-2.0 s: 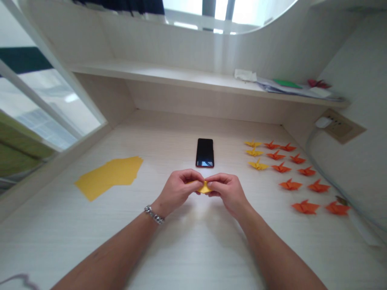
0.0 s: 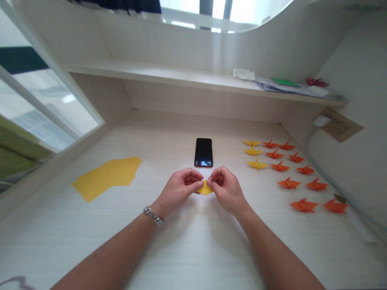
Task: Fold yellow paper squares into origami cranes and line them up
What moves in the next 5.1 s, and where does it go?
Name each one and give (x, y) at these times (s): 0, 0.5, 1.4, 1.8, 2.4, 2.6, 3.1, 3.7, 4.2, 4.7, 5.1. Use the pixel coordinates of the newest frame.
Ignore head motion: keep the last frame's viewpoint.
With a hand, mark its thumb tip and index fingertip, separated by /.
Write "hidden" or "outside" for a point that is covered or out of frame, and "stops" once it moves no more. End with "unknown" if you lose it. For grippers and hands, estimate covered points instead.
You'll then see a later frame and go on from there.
partly folded yellow origami crane: (205, 188) (202, 176) (202, 184) (203, 187) (204, 189) (204, 189) (204, 187) (204, 190) (203, 192) (205, 192) (205, 172)
left hand: (206, 184)/(203, 179) (200, 176)/(198, 174) (205, 181)/(204, 179) (205, 184)/(206, 183) (202, 185)/(205, 183) (203, 185)/(204, 184) (203, 184)/(205, 182) (204, 184)/(202, 179) (204, 185)/(201, 181) (206, 186)/(207, 180) (198, 172)/(196, 168)
right hand: (207, 182)/(212, 179) (211, 176)/(207, 173) (203, 184)/(204, 181) (205, 185)/(205, 183) (206, 186)/(207, 182) (207, 185)/(206, 181) (207, 183)/(205, 183) (207, 184)/(207, 180) (205, 186)/(205, 180) (209, 187)/(207, 182) (204, 180)/(206, 172)

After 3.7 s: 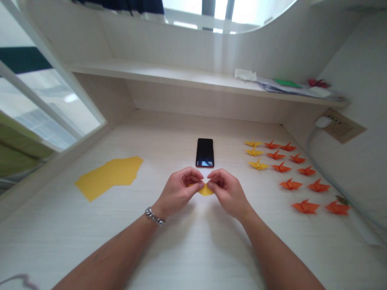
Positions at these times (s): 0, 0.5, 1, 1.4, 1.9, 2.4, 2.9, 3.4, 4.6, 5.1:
partly folded yellow origami crane: (206, 190) (204, 192) (207, 192) (206, 172) (206, 182) (205, 181) (204, 185) (205, 190) stops
left hand: (205, 185)/(203, 180) (205, 185)/(203, 181) (207, 186)/(208, 181) (200, 172)/(197, 168) (206, 182)/(205, 172) (206, 181)/(205, 178) (206, 184)/(205, 182) (206, 185)/(205, 185) (207, 187)/(203, 180) (205, 184)/(205, 178)

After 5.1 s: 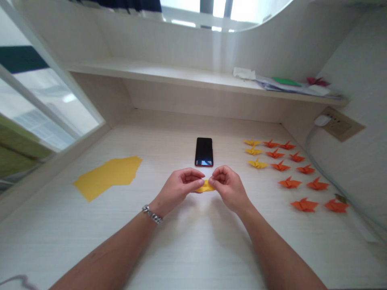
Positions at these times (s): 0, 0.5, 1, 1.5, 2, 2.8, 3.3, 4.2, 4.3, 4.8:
partly folded yellow origami crane: (206, 187) (203, 173) (207, 178) (205, 184) (205, 189) (204, 186) (204, 189) (204, 187) (206, 188) (202, 184)
left hand: (204, 184)/(204, 177) (199, 176)/(199, 172) (202, 179)/(202, 174) (205, 183)/(205, 181) (203, 186)/(205, 185) (205, 185)/(203, 183) (206, 184)/(204, 180) (202, 182)/(205, 175) (203, 182)/(205, 175) (200, 179)/(199, 174)
right hand: (209, 182)/(214, 178) (211, 175)/(208, 170) (209, 177)/(209, 175) (205, 183)/(204, 180) (206, 187)/(205, 182) (206, 185)/(205, 181) (208, 185)/(204, 184) (210, 184)/(211, 181) (211, 184)/(211, 182) (210, 182)/(204, 177)

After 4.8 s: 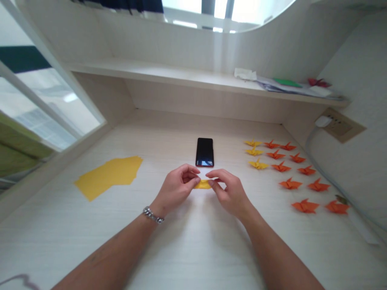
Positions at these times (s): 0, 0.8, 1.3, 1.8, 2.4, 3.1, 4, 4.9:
partly folded yellow origami crane: (203, 184) (207, 174) (205, 172) (205, 172) (206, 173) (206, 173) (207, 174) (207, 170)
left hand: (201, 179)/(200, 174) (202, 178)/(197, 165) (207, 179)/(204, 175) (207, 180)/(202, 174) (206, 178)/(204, 176) (205, 177)/(203, 175) (204, 178)/(204, 176) (205, 182)/(209, 178)

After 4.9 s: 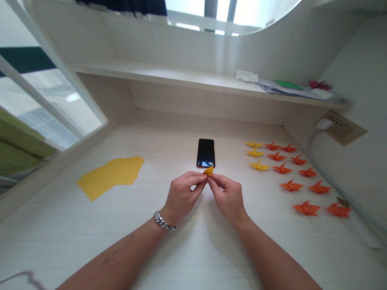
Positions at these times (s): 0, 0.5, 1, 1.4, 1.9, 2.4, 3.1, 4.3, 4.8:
partly folded yellow origami crane: (209, 172) (214, 172) (212, 172) (210, 175) (208, 177) (209, 180) (208, 183) (209, 187) (210, 191)
left hand: (206, 183)/(210, 179) (210, 185)/(212, 181) (209, 182)/(213, 179) (207, 181)/(209, 176) (207, 180)/(207, 172) (210, 184)/(211, 182) (212, 186)/(211, 185) (215, 189)/(211, 190) (216, 191)/(212, 193)
right hand: (210, 180)/(206, 174) (215, 174)/(213, 173) (212, 177)/(211, 173) (211, 178)/(209, 174) (209, 179)/(207, 175) (210, 178)/(209, 175) (210, 178)/(209, 178) (214, 175)/(213, 178) (212, 177)/(212, 181)

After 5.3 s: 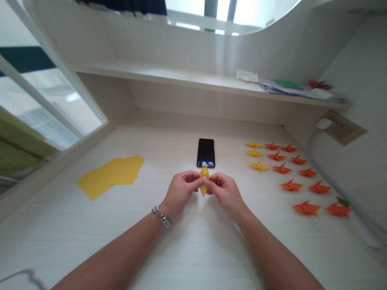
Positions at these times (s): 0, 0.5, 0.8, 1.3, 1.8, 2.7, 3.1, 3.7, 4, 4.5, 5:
partly folded yellow origami crane: (204, 180) (204, 177) (203, 176) (209, 187) (205, 176) (207, 174) (206, 174) (207, 176) (207, 182) stops
left hand: (209, 180)/(207, 180) (208, 179)/(207, 180) (206, 177)/(203, 176) (215, 188)/(212, 192) (207, 177)/(208, 181) (209, 181)/(202, 174) (208, 178)/(206, 176) (208, 179)/(207, 175) (209, 183)/(208, 180) (207, 186)/(207, 183) (208, 183)/(205, 179)
right hand: (205, 182)/(205, 183) (202, 187)/(202, 192) (209, 178)/(210, 180) (212, 176)/(214, 179) (208, 180)/(209, 181) (210, 178)/(211, 175) (210, 178)/(212, 174) (208, 180)/(209, 176) (208, 183)/(209, 179) (209, 181)/(209, 181) (208, 183)/(212, 181)

